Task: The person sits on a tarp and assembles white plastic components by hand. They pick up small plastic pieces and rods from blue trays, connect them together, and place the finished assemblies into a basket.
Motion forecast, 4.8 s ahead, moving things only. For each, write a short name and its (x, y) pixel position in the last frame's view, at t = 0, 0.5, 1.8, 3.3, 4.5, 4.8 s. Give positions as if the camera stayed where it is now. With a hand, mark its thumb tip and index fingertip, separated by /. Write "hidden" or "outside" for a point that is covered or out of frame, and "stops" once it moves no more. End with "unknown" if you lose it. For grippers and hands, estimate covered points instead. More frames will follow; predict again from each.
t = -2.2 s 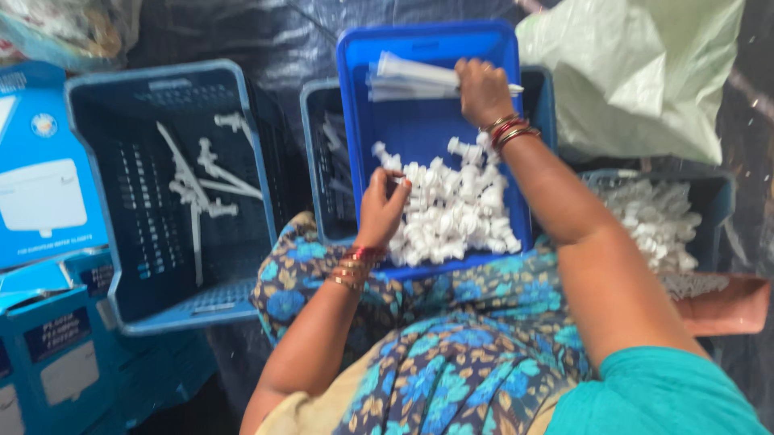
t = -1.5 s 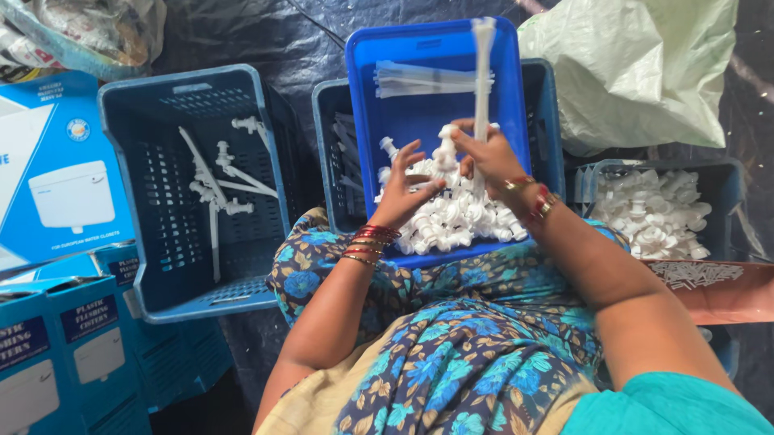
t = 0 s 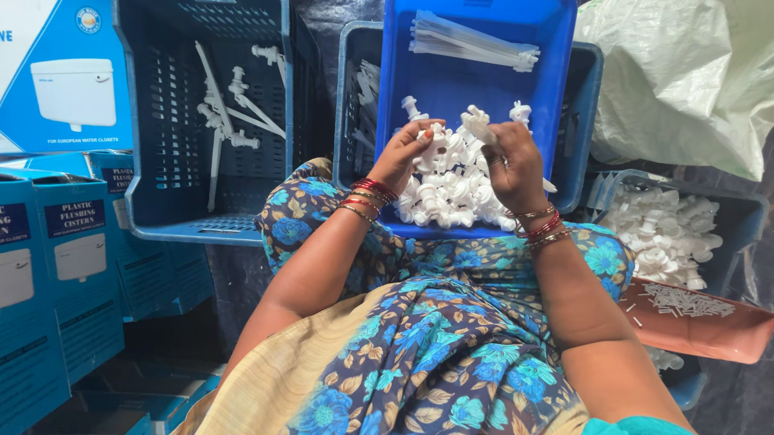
long white plastic rod: (505, 147) (512, 160) (498, 153) (526, 154) (468, 105) (477, 106)
small white plastic valve fitting: (424, 135) (437, 139) (441, 137) (432, 134) (394, 149) (401, 151)
left hand: (430, 132)/(442, 125) (446, 146)/(447, 132) (453, 147)/(447, 129) (428, 141)/(431, 136) (393, 134)/(395, 133) (401, 135)/(402, 134)
right hand: (483, 145)/(487, 129) (467, 152)/(465, 130) (457, 148)/(455, 128) (472, 159)/(481, 128) (579, 266)/(586, 267) (582, 268)/(582, 268)

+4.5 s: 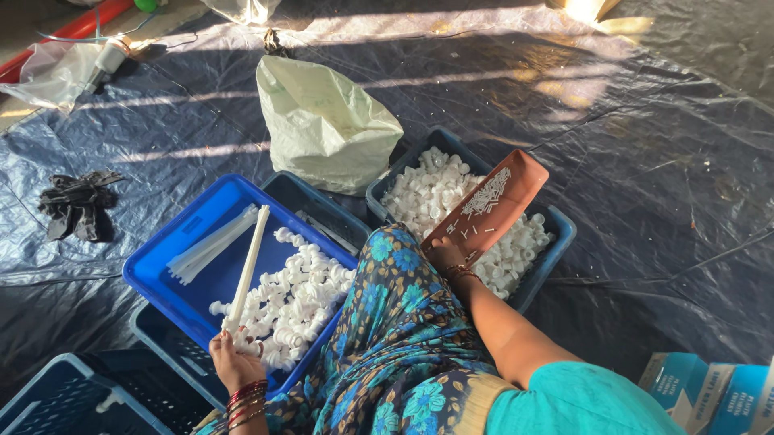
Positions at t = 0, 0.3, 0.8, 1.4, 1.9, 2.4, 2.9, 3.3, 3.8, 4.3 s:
right hand: (425, 249)/(430, 244) (427, 248)/(430, 247) (432, 251)/(435, 246) (436, 249)/(439, 240) (442, 245)/(441, 243) (443, 238)/(443, 237) (441, 241)/(439, 240) stops

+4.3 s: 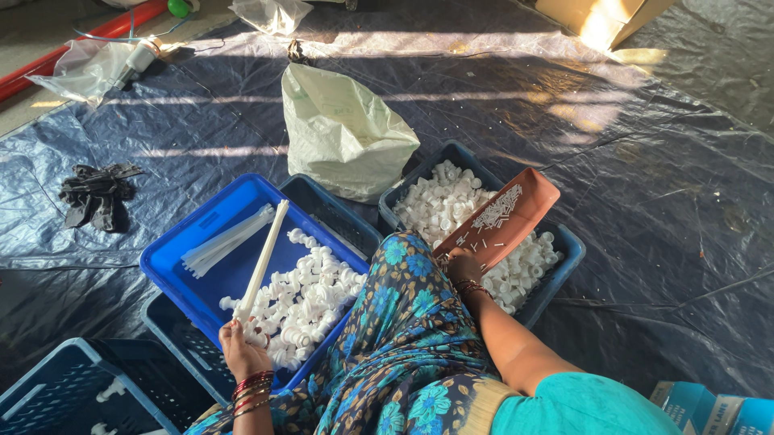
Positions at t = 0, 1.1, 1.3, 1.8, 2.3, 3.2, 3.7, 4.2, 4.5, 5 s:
long white plastic rod: (265, 259) (266, 254) (266, 255) (271, 251) (286, 235) (294, 231) (271, 251) (283, 242) (303, 243) (316, 263)
small white plastic valve fitting: (250, 330) (251, 326) (251, 326) (256, 322) (265, 310) (271, 301) (265, 301) (268, 296) (266, 293) (269, 302)
left hand: (235, 321)/(238, 321) (237, 317)/(240, 316) (237, 317)/(240, 317) (241, 314)/(244, 311) (251, 302)/(258, 298) (263, 297)/(270, 296) (258, 300)/(261, 292) (267, 298)/(266, 293) (263, 307)/(267, 300) (263, 306)/(270, 305)
right hand: (451, 254)/(448, 254) (454, 254)/(451, 255) (453, 253)/(451, 252) (417, 200)/(418, 195) (268, 297)/(266, 293) (266, 301)/(271, 297) (276, 296)/(280, 297) (272, 295)/(276, 297) (267, 303)/(259, 275) (273, 311)/(270, 289)

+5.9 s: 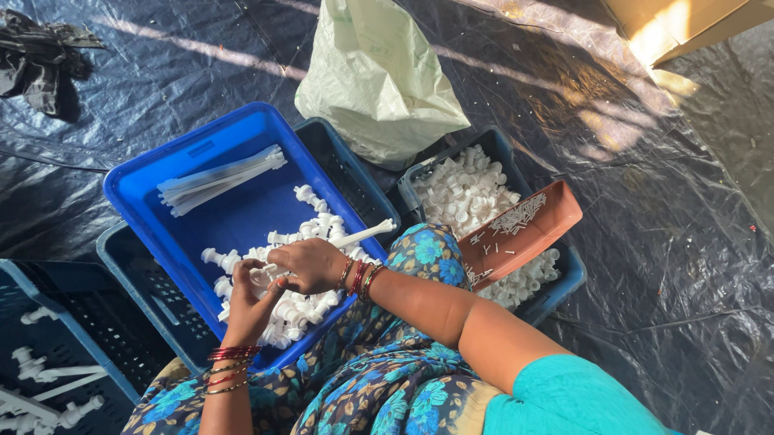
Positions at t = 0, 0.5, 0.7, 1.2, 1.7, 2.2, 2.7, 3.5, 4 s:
long white plastic rod: (333, 244) (330, 249) (331, 247) (336, 246) (337, 249) (319, 237) outside outside outside
small white plastic valve fitting: (262, 277) (260, 279) (261, 276) (264, 280) (266, 279) (263, 260) (29, 385) hidden hidden
long white plastic rod: hidden hidden hidden hidden hidden hidden hidden (227, 184) (234, 235)
left hand: (285, 282)/(262, 266) (284, 277)/(262, 268) (272, 278)/(263, 269) (275, 285)/(262, 272) (278, 285)/(263, 265) (259, 275)/(245, 265) (166, 284)/(93, 310) (222, 259)/(211, 261) (222, 259)/(211, 261)
right hand: (272, 289)/(273, 262) (278, 282)/(272, 264) (280, 284)/(272, 265) (284, 285)/(278, 268) (284, 284)/(281, 267) (278, 274)/(269, 248) (289, 238)/(281, 217) (270, 193)/(260, 178) (274, 249)/(264, 231)

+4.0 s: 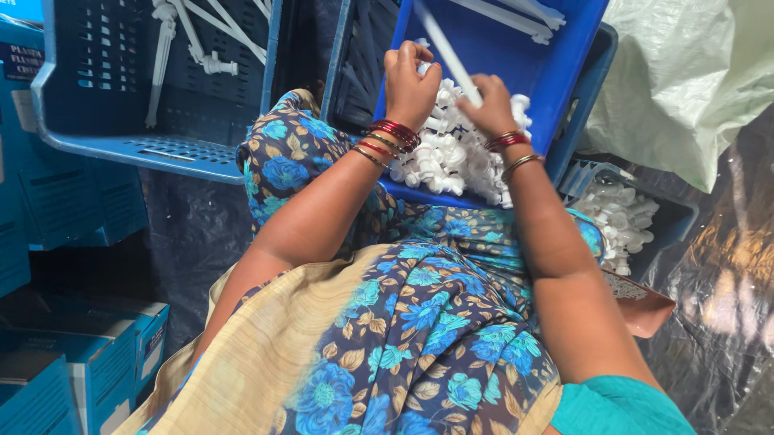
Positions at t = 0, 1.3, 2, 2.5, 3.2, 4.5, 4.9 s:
long white plastic rod: (449, 54) (565, 102) (540, 126) (532, 131) (531, 131) (531, 136) (537, 134)
small white plastic valve fitting: (424, 68) (455, 97) (467, 105) (474, 104) (476, 106) (475, 113) (476, 113)
left hand: (435, 65)/(425, 57) (469, 100)/(466, 90) (483, 119)/(481, 95) (482, 116)/(481, 96) (483, 119)/(481, 100) (479, 124)/(472, 107) (478, 124)/(473, 106)
right hand: (459, 101)/(471, 79) (521, 117)/(545, 107) (487, 115)/(494, 99) (486, 114)/(490, 103) (487, 116)/(491, 104) (485, 121)/(489, 109) (485, 123)/(488, 109)

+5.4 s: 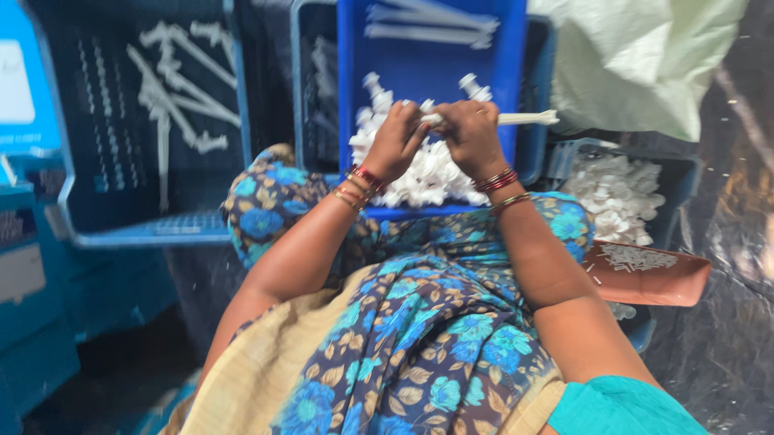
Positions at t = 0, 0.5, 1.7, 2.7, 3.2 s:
long white plastic rod: (493, 118) (480, 78) (471, 76) (476, 92) (471, 85)
small white plastic valve fitting: (427, 118) (395, 122) stops
left hand: (427, 127)/(421, 119) (397, 108)/(400, 107) (390, 110)/(392, 113) stops
right hand: (435, 129)/(436, 107) (612, 206)/(633, 201) (565, 235)/(567, 237) (423, 139)/(423, 130) (586, 126)/(585, 118)

